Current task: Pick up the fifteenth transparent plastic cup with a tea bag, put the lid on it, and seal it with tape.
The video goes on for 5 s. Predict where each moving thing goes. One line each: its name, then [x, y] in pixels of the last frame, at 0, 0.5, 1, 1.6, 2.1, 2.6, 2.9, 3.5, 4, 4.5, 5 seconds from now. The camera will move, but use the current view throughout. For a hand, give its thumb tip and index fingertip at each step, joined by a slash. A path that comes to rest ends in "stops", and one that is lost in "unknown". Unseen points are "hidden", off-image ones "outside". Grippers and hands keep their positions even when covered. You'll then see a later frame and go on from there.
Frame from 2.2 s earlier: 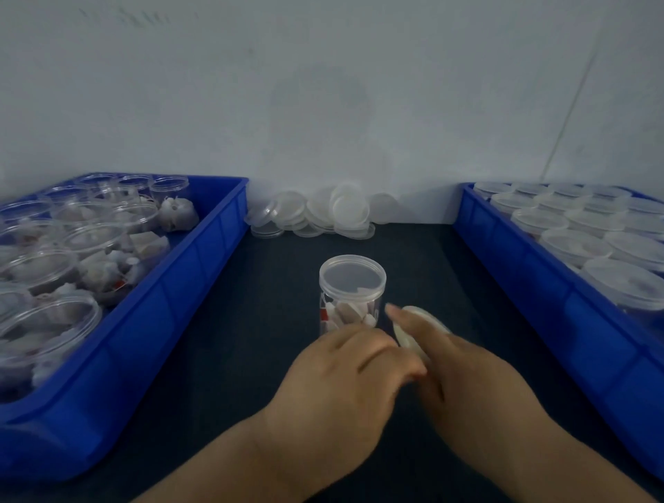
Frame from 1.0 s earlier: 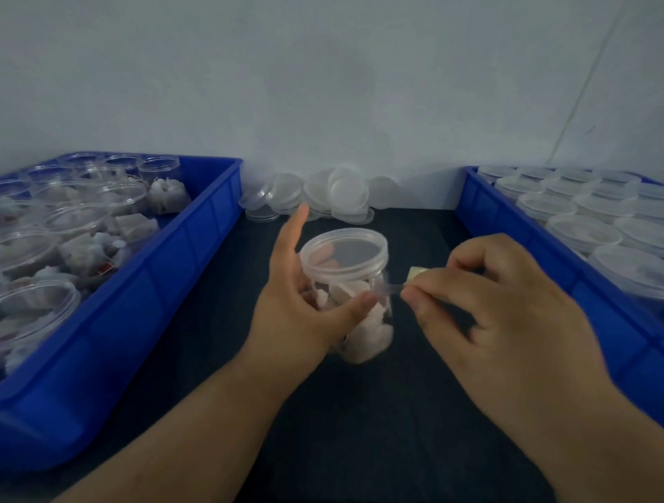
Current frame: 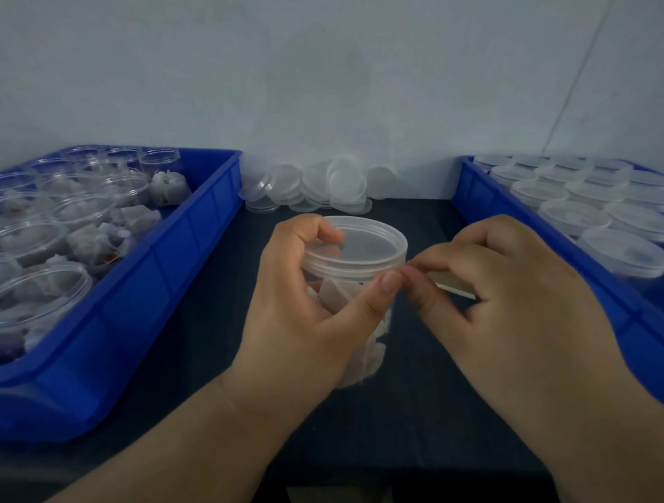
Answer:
lidded clear plastic cup with red-tagged tea bags: [351, 301] [354, 322] [366, 337] [368, 337] [378, 343] [379, 336] [363, 340] [367, 347] [380, 347] [364, 337] [373, 353]
roll of clear tape: [448, 280] [447, 267] [466, 277] [461, 288] [485, 272] [469, 279] [452, 293] [478, 273] [472, 276] [464, 291] [482, 286]
left hand: [407, 283]/[348, 230] [384, 261]/[354, 235] [396, 294]/[353, 224] [402, 297]/[355, 237] [379, 276]/[392, 268] [411, 299]/[404, 272] [404, 306]/[350, 242] [394, 284]/[372, 273] [395, 301]/[376, 257] [402, 305]/[350, 237] [392, 299]/[354, 249]
right hand: [398, 272]/[400, 272] [441, 265]/[420, 204] [428, 262]/[409, 219] [427, 283]/[419, 214] [451, 258]/[449, 205] [430, 264]/[430, 204] [406, 277]/[415, 223] [456, 266]/[452, 205] [438, 258]/[426, 205] [418, 275]/[421, 211] [468, 276]/[446, 213]

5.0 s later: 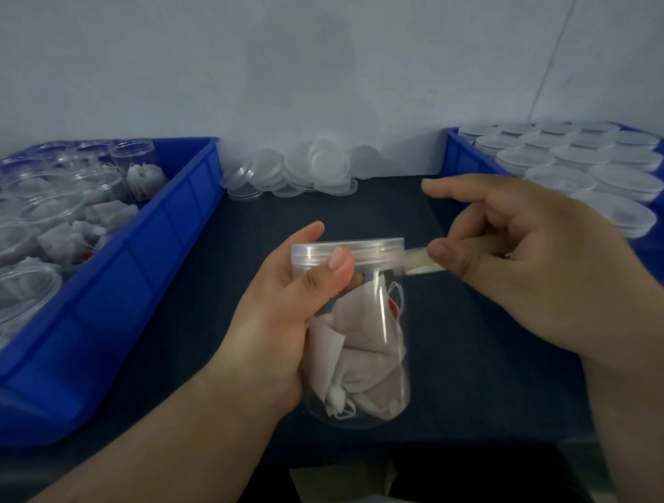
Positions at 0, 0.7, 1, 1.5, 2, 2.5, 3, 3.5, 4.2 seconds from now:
lidded clear plastic cup with red-tagged tea bags: [353, 332] [352, 324] [340, 318] [340, 322] [365, 327] [347, 316] [348, 331] [363, 326] [348, 326]
roll of clear tape: [456, 254] [444, 257] [434, 267] [438, 263] [450, 243] [434, 269] [451, 255] [438, 258] [423, 290]
left hand: [363, 275]/[330, 228] [338, 259]/[343, 228] [369, 280]/[323, 216] [354, 258]/[339, 238] [356, 249]/[361, 255] [382, 297]/[330, 219] [349, 265]/[358, 260] [397, 306]/[336, 219] [367, 309]/[354, 261]
right hand: [441, 245]/[418, 181] [406, 239]/[404, 186] [380, 263]/[384, 198] [450, 235]/[409, 191] [412, 230]/[396, 181] [391, 272]/[377, 216] [443, 245]/[416, 189] [408, 254]/[395, 202] [391, 288]/[378, 282]

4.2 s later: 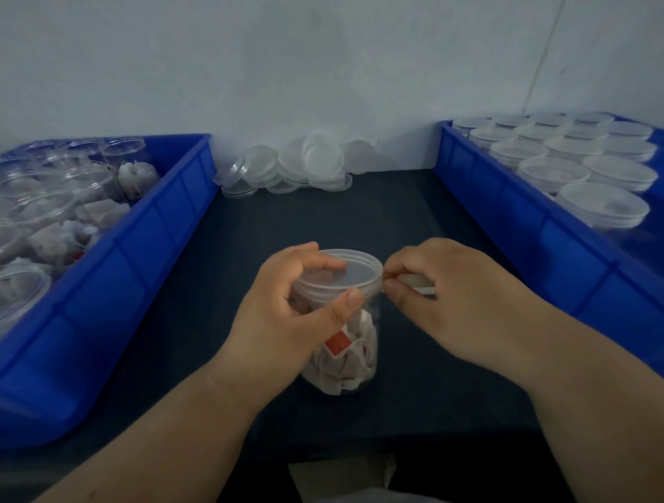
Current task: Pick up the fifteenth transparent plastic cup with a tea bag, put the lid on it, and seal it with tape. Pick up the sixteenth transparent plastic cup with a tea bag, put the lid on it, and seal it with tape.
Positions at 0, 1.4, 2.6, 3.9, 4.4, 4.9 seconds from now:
lidded clear plastic cup with red-tagged tea bags: [339, 320] [313, 296] hidden hidden hidden hidden
roll of clear tape: [418, 284] [401, 293] [397, 289] stops
round translucent plastic lid: [324, 161] [324, 161] [324, 161] [324, 161] [324, 161] [336, 169]
left hand: [358, 303]/[345, 255] [247, 174]/[267, 176] unknown
right hand: [383, 282]/[371, 277] [363, 260]/[374, 204] unknown

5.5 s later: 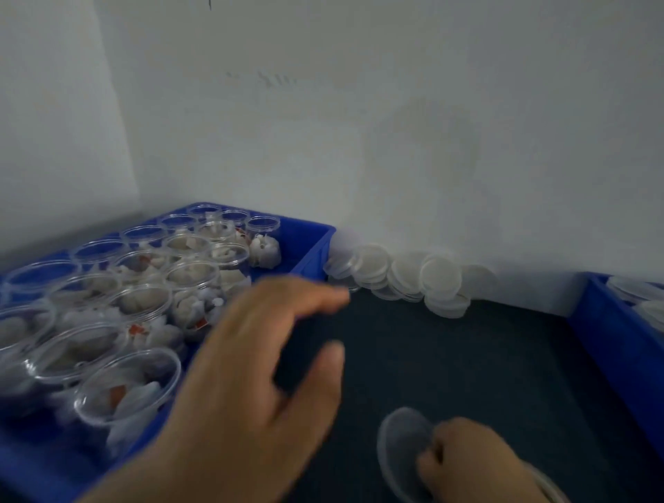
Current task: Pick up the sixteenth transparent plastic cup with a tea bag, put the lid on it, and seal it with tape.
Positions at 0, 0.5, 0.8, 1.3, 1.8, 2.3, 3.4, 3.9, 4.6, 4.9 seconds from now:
clear plastic cup with tea bags: [228, 272] [228, 272] [233, 276] [245, 211] [462, 410] [449, 450] [450, 454] [452, 457] [455, 458] [451, 453]
round translucent plastic lid: [409, 454] [390, 472] [386, 470] [384, 471] [491, 435] [546, 432] [459, 408] [464, 414] [472, 419] [465, 412]
left hand: [358, 346]/[351, 286] [229, 265]/[217, 262] [232, 265]/[216, 261] [242, 204]/[228, 191] [473, 449]/[466, 436] [470, 473]/[470, 442] outside/[440, 387] outside/[415, 377] outside/[424, 376] outside/[432, 377]
right hand: [416, 436]/[420, 442] [403, 449]/[408, 444] [406, 445]/[408, 441] [407, 446]/[418, 439] [519, 409]/[511, 410] [570, 406]/[590, 405] [427, 448]/[422, 387] [450, 458]/[426, 409] [453, 472]/[464, 355] [427, 451]/[463, 357]

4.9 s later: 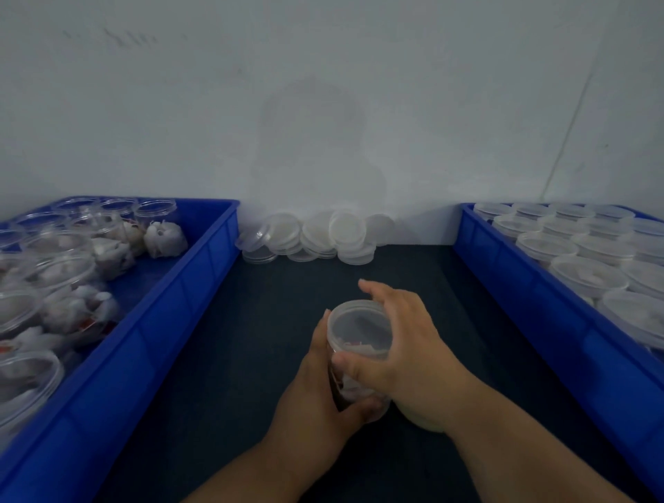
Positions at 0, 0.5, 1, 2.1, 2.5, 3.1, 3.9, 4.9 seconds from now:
roll of clear tape: [425, 407] [425, 407] [425, 407] [425, 407] [425, 407] [435, 395] [438, 403] [446, 423]
clear plastic cup with tea bags: [360, 366] [360, 365] [362, 364] [368, 368] [368, 368] [349, 351] [376, 407] [376, 407]
round translucent plastic lid: [363, 327] [363, 327] [366, 328] [371, 330] [372, 330] [350, 322] [377, 361] [377, 361]
left hand: [382, 404]/[334, 307] [380, 402]/[318, 312] [385, 405]/[319, 305] [384, 411]/[321, 304] [386, 406]/[323, 310] [381, 402]/[297, 309] [415, 409]/[401, 352] [436, 448]/[391, 324]
right hand: [331, 365]/[354, 280] [333, 364]/[353, 305] [334, 361]/[348, 314] [358, 375]/[362, 288] [341, 364]/[367, 272] [409, 420]/[423, 400] [415, 446]/[411, 428] [426, 486]/[418, 455]

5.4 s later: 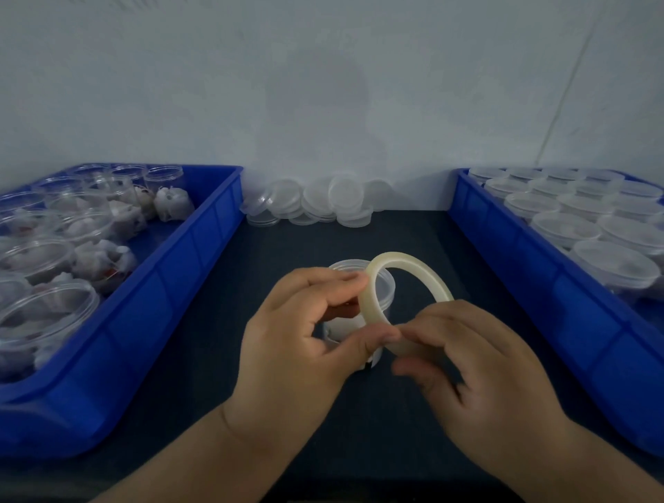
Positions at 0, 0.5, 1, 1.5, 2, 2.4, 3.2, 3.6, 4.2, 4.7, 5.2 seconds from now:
roll of clear tape: [407, 304] [406, 312] [400, 319] [408, 310] [404, 315] [446, 304] [425, 305] [422, 278] [448, 302] [445, 310] [437, 298]
clear plastic cup with tea bags: [357, 318] [357, 318] [357, 318] [357, 318] [357, 318] [357, 318] [355, 313] [344, 314] [352, 336] [347, 340] [339, 347]
round translucent plastic lid: [359, 283] [359, 283] [359, 283] [359, 283] [359, 283] [359, 283] [355, 275] [346, 253] [358, 266] [354, 274] [341, 278]
left hand: [396, 328]/[368, 272] [355, 292]/[368, 267] [345, 306]/[358, 292] [362, 304]/[361, 261] [360, 300]/[369, 286] [379, 342]/[401, 329] [392, 328]/[326, 236] [404, 307]/[337, 219] [414, 338]/[346, 226] [406, 338]/[345, 252] [354, 305]/[329, 264]
right hand: [398, 357]/[392, 337] [396, 367]/[393, 347] [394, 375]/[389, 355] [395, 361]/[393, 350] [391, 368]/[390, 355] [400, 348]/[374, 283] [390, 312]/[386, 312] [393, 279]/[387, 284] [400, 294]/[394, 299] [389, 304]/[386, 299] [398, 302]/[383, 291]

